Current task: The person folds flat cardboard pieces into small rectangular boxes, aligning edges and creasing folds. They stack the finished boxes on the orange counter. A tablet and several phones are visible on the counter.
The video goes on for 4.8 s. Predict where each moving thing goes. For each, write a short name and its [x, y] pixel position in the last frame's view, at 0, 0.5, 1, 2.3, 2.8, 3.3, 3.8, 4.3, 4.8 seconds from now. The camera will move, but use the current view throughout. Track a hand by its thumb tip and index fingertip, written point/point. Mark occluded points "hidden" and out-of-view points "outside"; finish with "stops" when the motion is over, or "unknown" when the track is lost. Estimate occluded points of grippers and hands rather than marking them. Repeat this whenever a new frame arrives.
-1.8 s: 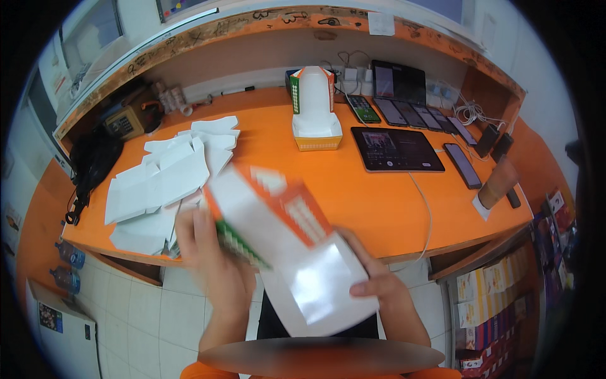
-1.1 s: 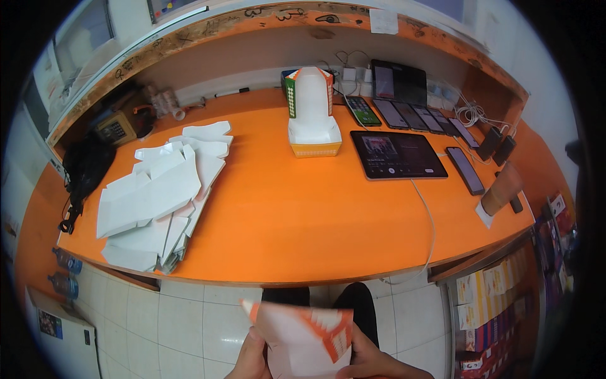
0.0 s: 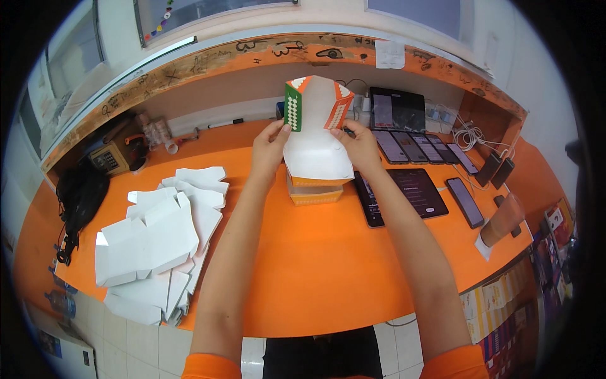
folded cardboard clamshell box: [317, 137] [311, 139] [316, 133] [313, 134] [308, 141] [314, 142] [306, 152] [310, 155] [311, 161]
left hand: [288, 127]/[290, 123] [285, 134]/[287, 133] [289, 125]/[291, 125] [282, 126]/[281, 123] [281, 132]/[279, 129] [291, 133]/[291, 131] [284, 148]/[279, 144] [293, 153]/[290, 150] [297, 141]/[301, 145]
right hand: [332, 132]/[331, 125] [326, 133]/[326, 127] [330, 127]/[326, 125] [326, 124]/[326, 122] [323, 132]/[323, 131] [327, 137]/[324, 135] [324, 145]/[335, 135] [324, 154]/[336, 136] [329, 140]/[330, 144]

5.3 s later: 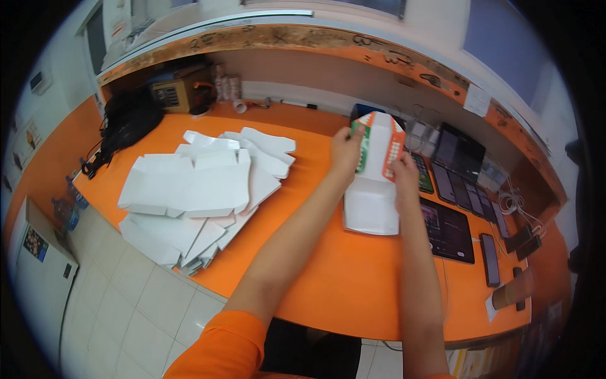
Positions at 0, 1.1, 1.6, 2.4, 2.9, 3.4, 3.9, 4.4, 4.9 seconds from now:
folded cardboard clamshell box: [375, 177] [383, 156] [376, 161] [385, 170] stops
nested cardboard clamshell boxes: hidden hidden [353, 147] [369, 197] stops
printed cardboard box blank: [187, 183] [187, 183] [183, 180] [278, 255] [292, 269] [290, 319] [281, 271] [279, 305] [272, 306]
left hand: [362, 125]/[363, 140] [380, 105]/[370, 116] [259, 194]/[238, 179] [322, 317]/[319, 290] [332, 338]/[333, 303] [351, 352]/[352, 344] [355, 338]/[354, 328] [343, 333]/[348, 324] [338, 337]/[338, 331]
right hand: [391, 160]/[389, 155] [366, 177]/[383, 163] [363, 195]/[364, 182] [344, 288]/[346, 263] [337, 352]/[350, 312] [370, 335]/[375, 324] [378, 326]/[380, 315] [371, 336]/[370, 331] [360, 347]/[361, 346]

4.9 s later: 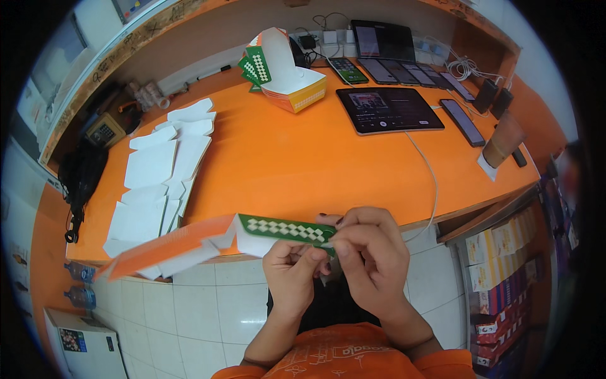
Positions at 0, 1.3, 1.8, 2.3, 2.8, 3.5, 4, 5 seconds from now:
printed cardboard box blank: [227, 237] [258, 216] [266, 263] [268, 229] [265, 230] [266, 257] [289, 265] [281, 248]
left hand: [315, 245]/[314, 240] [336, 245]/[326, 231] [302, 252]/[295, 233] [304, 238]/[295, 231] [315, 242]/[305, 230] [305, 252]/[291, 231] [219, 260]/[257, 218] [288, 249]/[270, 236]
right hand: [337, 244]/[337, 241] [327, 214]/[317, 185] [321, 239]/[321, 222] [308, 230]/[314, 225] [316, 241]/[318, 235] [319, 256]/[315, 250] [338, 272]/[311, 238] [311, 248]/[311, 239]

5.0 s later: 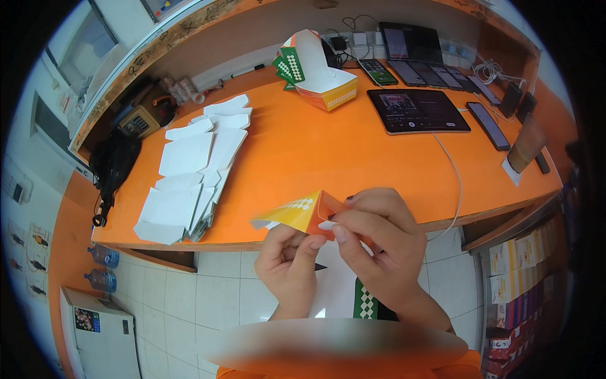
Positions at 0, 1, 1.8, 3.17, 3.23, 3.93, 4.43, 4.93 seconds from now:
printed cardboard box blank: [312, 226] [308, 162] [290, 222] [290, 256] [287, 256] [296, 221] [300, 228] [295, 233]
left hand: [317, 234]/[302, 221] [343, 234]/[348, 218] [344, 242]/[338, 224] [342, 246]/[334, 225] [344, 249]/[334, 221] [297, 216]/[301, 205] [327, 221]/[321, 215] [323, 232]/[312, 217]
right hand: [339, 233]/[339, 223] [361, 225]/[371, 173] [356, 234]/[354, 230] [355, 267]/[360, 264] [355, 268]/[358, 262] [349, 247]/[339, 218] [346, 218]/[348, 202] [336, 221]/[336, 211]

